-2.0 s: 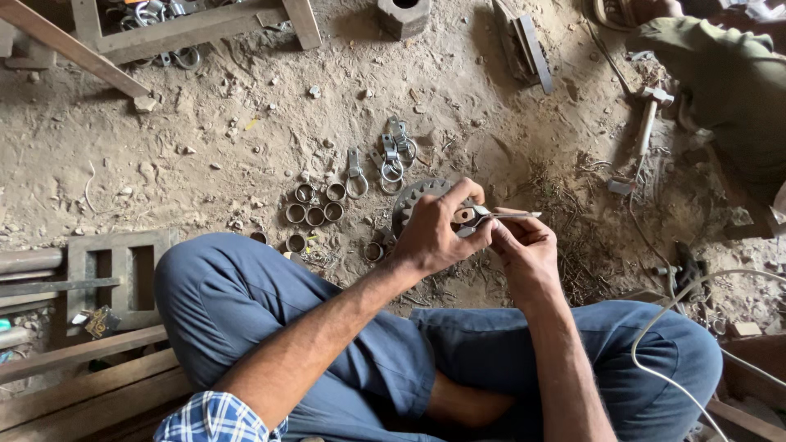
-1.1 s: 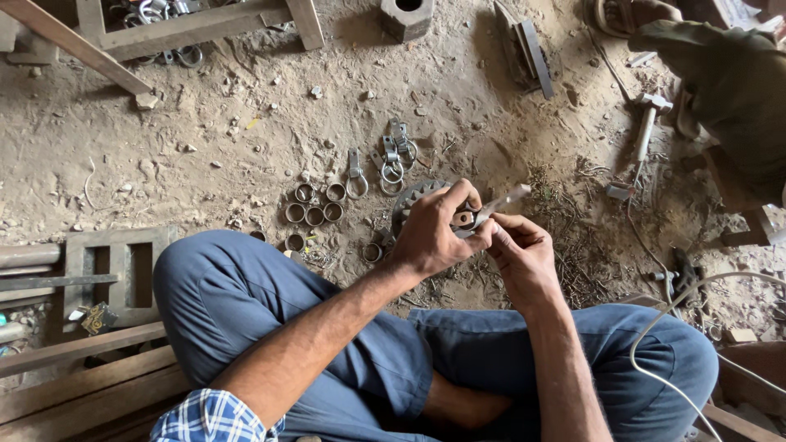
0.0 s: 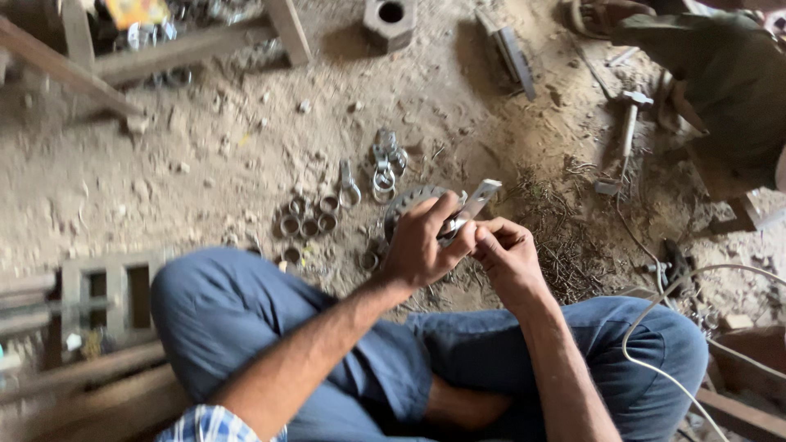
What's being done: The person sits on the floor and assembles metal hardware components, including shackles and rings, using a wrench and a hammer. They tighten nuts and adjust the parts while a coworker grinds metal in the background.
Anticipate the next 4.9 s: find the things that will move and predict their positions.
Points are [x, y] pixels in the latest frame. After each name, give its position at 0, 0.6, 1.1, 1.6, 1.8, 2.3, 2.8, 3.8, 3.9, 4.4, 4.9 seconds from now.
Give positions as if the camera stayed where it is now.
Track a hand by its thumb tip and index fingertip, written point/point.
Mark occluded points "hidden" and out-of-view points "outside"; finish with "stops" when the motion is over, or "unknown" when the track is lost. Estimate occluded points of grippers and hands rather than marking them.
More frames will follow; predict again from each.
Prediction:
metal ring shackle with flat plate: [464, 216] [449, 205] [451, 217] [474, 219] [478, 218] [486, 224] [493, 226] [491, 225] [489, 225] [481, 219] [479, 220]
left hand: [475, 223]/[454, 224] [439, 205]/[437, 192] [433, 208]/[439, 212] [416, 199]/[415, 187] [447, 208]/[435, 196] [475, 232]/[471, 221] [464, 228]/[466, 220] [466, 233]/[467, 223] [467, 235]/[468, 223] [459, 226]/[458, 218] [460, 229]/[458, 220]
right hand: [481, 229]/[472, 228] [449, 231]/[467, 193] [442, 247]/[463, 207] [472, 233]/[484, 210] [467, 234]/[481, 212] [465, 240]/[488, 207] [477, 244]/[517, 207] [477, 246]/[514, 206] [475, 246]/[511, 206] [462, 238]/[493, 201] [460, 239]/[491, 203]

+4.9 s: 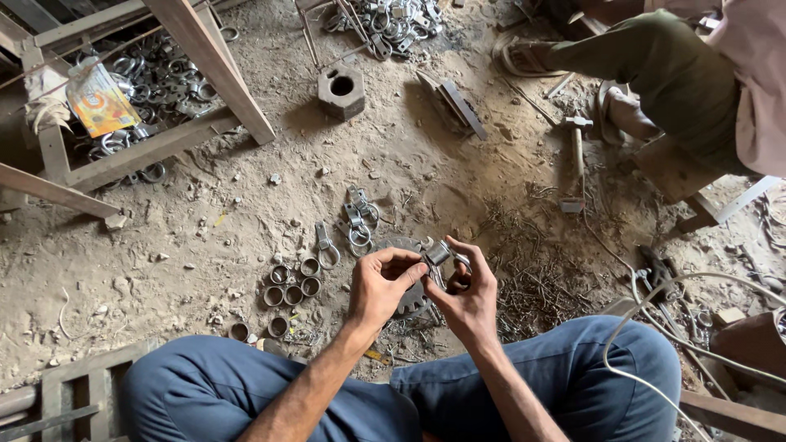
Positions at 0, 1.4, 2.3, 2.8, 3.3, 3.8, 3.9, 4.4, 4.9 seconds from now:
left hand: [424, 269]/[421, 260] [427, 272]/[424, 257] [423, 269]/[421, 257] [415, 257]/[417, 249] [398, 245]/[409, 251] [403, 245]/[416, 256] [402, 244]/[415, 258] [391, 242]/[412, 256] [391, 241]/[404, 255]

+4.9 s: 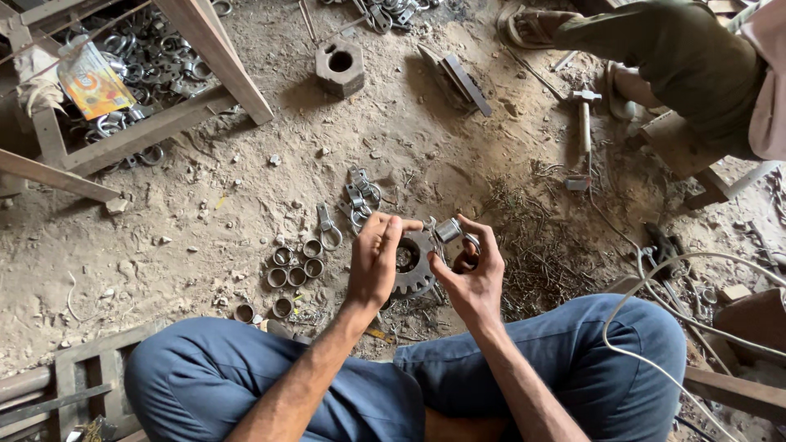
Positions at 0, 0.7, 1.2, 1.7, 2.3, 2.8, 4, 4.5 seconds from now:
metal ring shackle with flat plate: [450, 233] [448, 236] [441, 238] [437, 238] [424, 245] [423, 259] [412, 243] [415, 250]
left hand: [394, 223]/[408, 237] [430, 245]/[427, 247] [426, 248]/[427, 252] [425, 249]/[420, 248] [422, 248]/[410, 239] [411, 252]/[428, 252] [405, 244]/[408, 244] [412, 246]/[414, 250]
right hand: [433, 255]/[457, 221] [429, 256]/[454, 221] [427, 260]/[449, 221] [424, 260]/[444, 222] [417, 271]/[430, 231] [418, 291]/[429, 234] [425, 269]/[428, 263] [428, 261]/[431, 280]

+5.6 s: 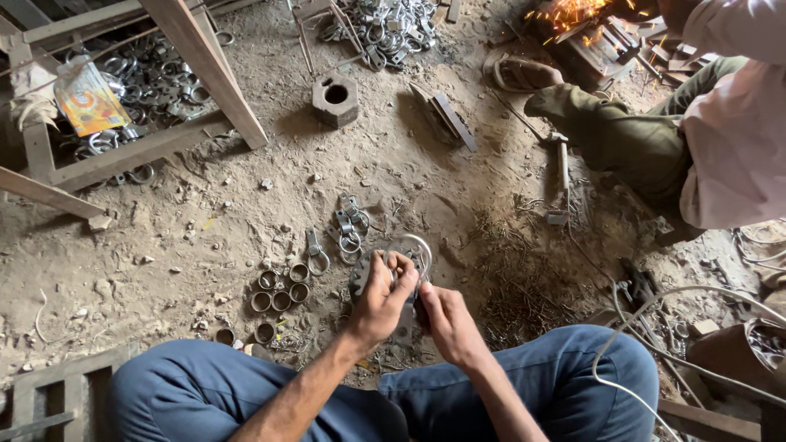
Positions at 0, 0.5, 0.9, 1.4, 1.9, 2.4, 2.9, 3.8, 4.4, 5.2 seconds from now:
metal ring shackle with flat plate: [410, 265] [398, 264] [403, 267] [408, 265] [400, 276] [392, 263] [383, 251] [399, 243] [407, 247] [405, 254]
open-ended steel wrench: hidden hidden hidden hidden [426, 269] [426, 269] [430, 272] [454, 249] [460, 246] [458, 232]
left hand: [412, 271]/[403, 271] [404, 268]/[395, 264] [407, 273]/[398, 267] [415, 274]/[402, 266] [402, 261]/[388, 256] [395, 261]/[367, 241] [387, 259]/[372, 235] [394, 263]/[391, 244] [395, 258]/[397, 248] [401, 256]/[404, 251]
right hand: [425, 284]/[425, 307] [412, 295]/[417, 289] [413, 293]/[416, 299] [424, 288]/[419, 313] [421, 279]/[434, 252] [443, 273]/[445, 252] [432, 296]/[435, 273] [466, 272]/[463, 262] [460, 262]/[456, 261] [464, 256]/[456, 258]

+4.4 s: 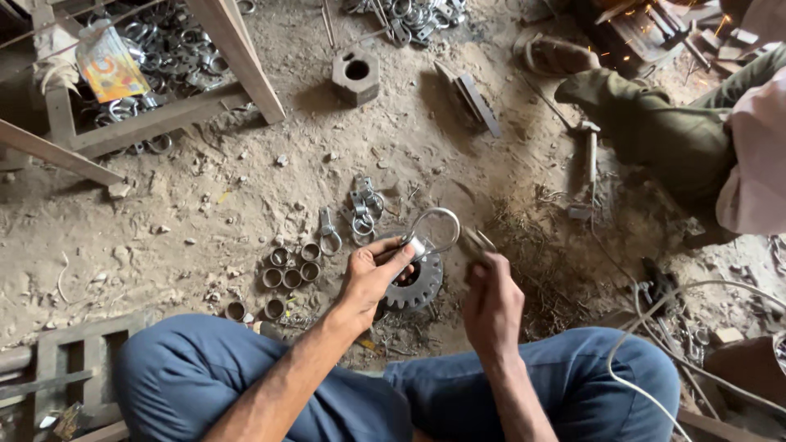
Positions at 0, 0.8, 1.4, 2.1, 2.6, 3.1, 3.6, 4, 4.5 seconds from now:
open-ended steel wrench: [479, 248] [478, 233] [461, 240] [460, 242] [433, 276] [444, 262] [438, 267] [423, 282] [436, 278]
left hand: [409, 253]/[410, 243] [414, 252]/[418, 247] [420, 256]/[402, 225] [421, 256]/[400, 219] stops
right hand: [476, 264]/[471, 263] [480, 258]/[472, 259] [472, 266]/[473, 253] [459, 269]/[454, 268] [443, 276]/[442, 275] [451, 275]/[445, 266] [433, 280]/[435, 283] [411, 307]/[414, 304] [440, 290]/[434, 286]

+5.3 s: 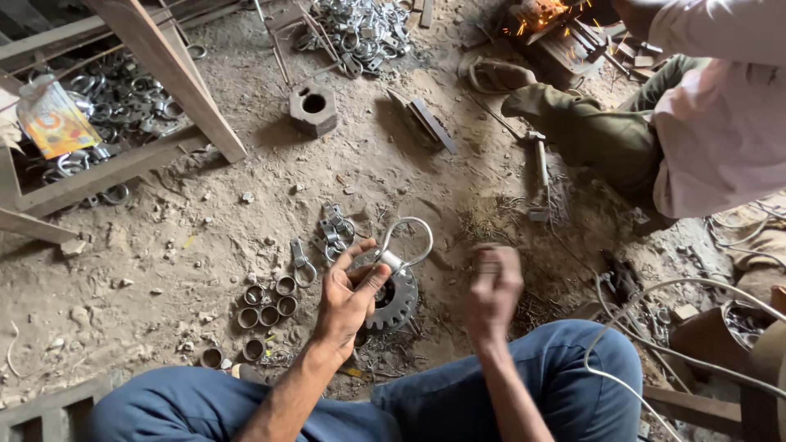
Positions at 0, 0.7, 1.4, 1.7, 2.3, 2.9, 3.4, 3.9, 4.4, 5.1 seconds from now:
metal ring shackle with flat plate: [394, 255] [377, 256] [391, 258] [376, 258] [380, 264] [385, 250] [368, 251] [359, 255] [362, 255] [370, 275]
open-ended steel wrench: [394, 295] [388, 299] [447, 261] [384, 310] [437, 273] [493, 235] [410, 268] [410, 275] [418, 272] [410, 285]
left hand: [388, 271]/[376, 243] [377, 265]/[353, 233] [386, 271]/[357, 239] [376, 267]/[349, 238] [379, 272]/[353, 241] [378, 269]/[382, 259] [365, 264]/[362, 251] [367, 261]/[363, 254] [357, 258]/[359, 253] [369, 263]/[372, 278]
right hand: [483, 260]/[471, 261] [393, 325]/[392, 322] [454, 267]/[452, 265] [386, 338]/[387, 334] [390, 348]/[389, 345] [488, 261]/[470, 260] [430, 275]/[423, 261] [422, 283]/[423, 271] [427, 280]/[428, 265] [419, 291]/[418, 277]

